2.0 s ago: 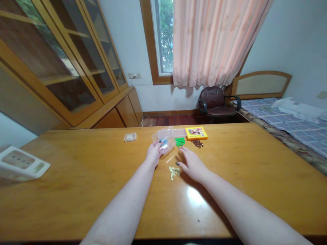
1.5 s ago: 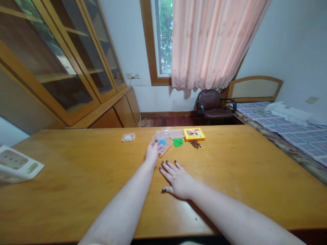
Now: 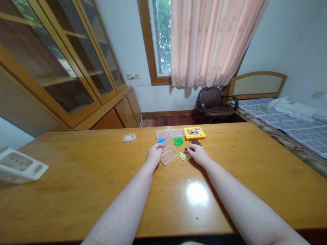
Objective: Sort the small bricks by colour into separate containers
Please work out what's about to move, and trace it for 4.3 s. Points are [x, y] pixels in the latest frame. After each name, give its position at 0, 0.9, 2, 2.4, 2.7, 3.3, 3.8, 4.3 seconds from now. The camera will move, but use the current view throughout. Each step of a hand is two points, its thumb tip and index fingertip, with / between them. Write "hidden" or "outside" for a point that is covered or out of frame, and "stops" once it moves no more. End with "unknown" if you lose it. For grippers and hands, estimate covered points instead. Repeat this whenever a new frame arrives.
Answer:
clear hinged plastic box: [169, 154] [171, 151] [170, 148] [174, 149] stops
bunch of pale yellow bricks: [184, 156] [183, 156] [180, 163] [177, 163] stops
left hand: [161, 149]/[165, 146] [166, 149]/[166, 150] [170, 156]/[173, 156] [175, 157]/[178, 155] [167, 154]/[169, 152] [167, 156]/[170, 154] [169, 157]/[170, 157] [172, 160]/[172, 160]
right hand: [187, 149]/[186, 153] [182, 151]/[181, 152] [175, 172]/[187, 155] [166, 178]/[175, 159] [184, 156]/[185, 155] [183, 157]/[181, 154] [182, 161]/[177, 160] [181, 160]/[180, 161]

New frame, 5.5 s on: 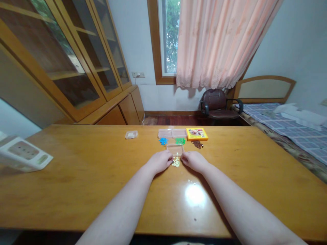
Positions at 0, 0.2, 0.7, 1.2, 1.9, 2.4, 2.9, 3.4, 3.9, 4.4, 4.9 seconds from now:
left hand: [171, 161]/[171, 162] [171, 161]/[171, 162] [171, 160]/[170, 162] [167, 159]/[165, 159] [169, 151]/[168, 152] [173, 159]/[173, 159] [172, 161]/[174, 161] [172, 160]/[172, 161] [172, 160]/[171, 161] [170, 155]/[172, 152] [173, 162]/[173, 162]
right hand: [183, 159]/[184, 161] [183, 157]/[183, 158] [182, 160]/[180, 161] [181, 161]/[180, 162] [183, 153]/[183, 153] [182, 161]/[178, 160] [180, 161]/[179, 162] [181, 161]/[181, 162] [180, 160]/[177, 159] [181, 162]/[177, 162] [182, 161]/[179, 161]

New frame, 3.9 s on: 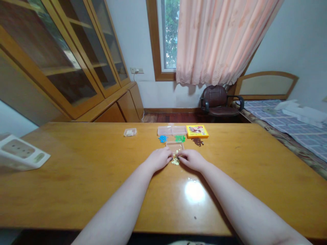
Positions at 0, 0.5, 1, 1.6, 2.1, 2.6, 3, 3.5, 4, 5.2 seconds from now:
left hand: [172, 158]/[171, 158] [169, 152]/[172, 150] [173, 159]/[173, 159] [174, 158]/[175, 158] [174, 158]/[174, 159] [173, 156]/[173, 157] [172, 158]/[172, 159] [172, 156]/[172, 157] stops

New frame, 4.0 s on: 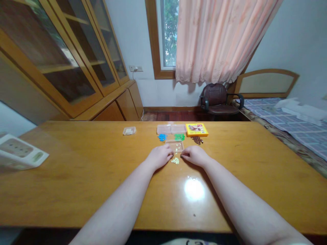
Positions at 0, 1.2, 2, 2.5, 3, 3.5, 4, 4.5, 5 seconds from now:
left hand: [172, 155]/[172, 155] [173, 154]/[173, 155] [173, 157]/[174, 158] [172, 157]/[173, 157] [172, 153]/[173, 153] [169, 146]/[170, 146] [169, 157]/[171, 158] [169, 158]/[173, 158] [169, 157]/[170, 158]

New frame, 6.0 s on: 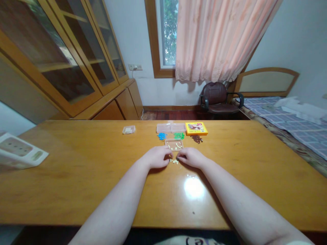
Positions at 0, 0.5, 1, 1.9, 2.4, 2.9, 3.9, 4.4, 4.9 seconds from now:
left hand: [169, 160]/[173, 159] [171, 159]/[171, 160] [171, 152]/[172, 152] [170, 158]/[169, 159] [169, 150]/[169, 151] [169, 160]/[168, 158] [168, 149]/[167, 149] [167, 157]/[166, 157] [169, 146]/[169, 145]
right hand: [179, 158]/[177, 159] [181, 156]/[180, 157] [180, 156]/[181, 156] [184, 147]/[181, 144] [180, 155]/[178, 156] [178, 163]/[174, 160] [179, 151]/[177, 150] [177, 159]/[175, 159] [177, 160]/[176, 160]

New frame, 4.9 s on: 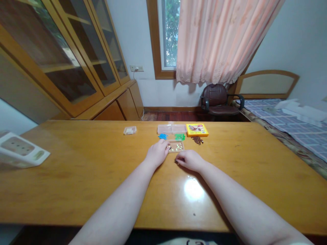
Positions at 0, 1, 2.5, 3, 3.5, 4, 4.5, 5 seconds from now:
clear hinged plastic box: [175, 146] [175, 146] [174, 146] [176, 147] [176, 149] [176, 148] [168, 149] [146, 133]
bunch of pale yellow bricks: [176, 148] [176, 148] [174, 147] [176, 149] [174, 150] [173, 151] [171, 152] [149, 135]
left hand: [170, 147]/[169, 146] [172, 158]/[173, 160] [170, 150]/[164, 131] [171, 153]/[167, 132] [175, 160]/[180, 149] [179, 165]/[180, 149] [173, 161]/[169, 148] [154, 140]/[146, 133]
right hand: [177, 161]/[176, 162] [180, 163]/[178, 163] [184, 146]/[184, 140] [180, 154]/[184, 134] [182, 148]/[180, 145] stops

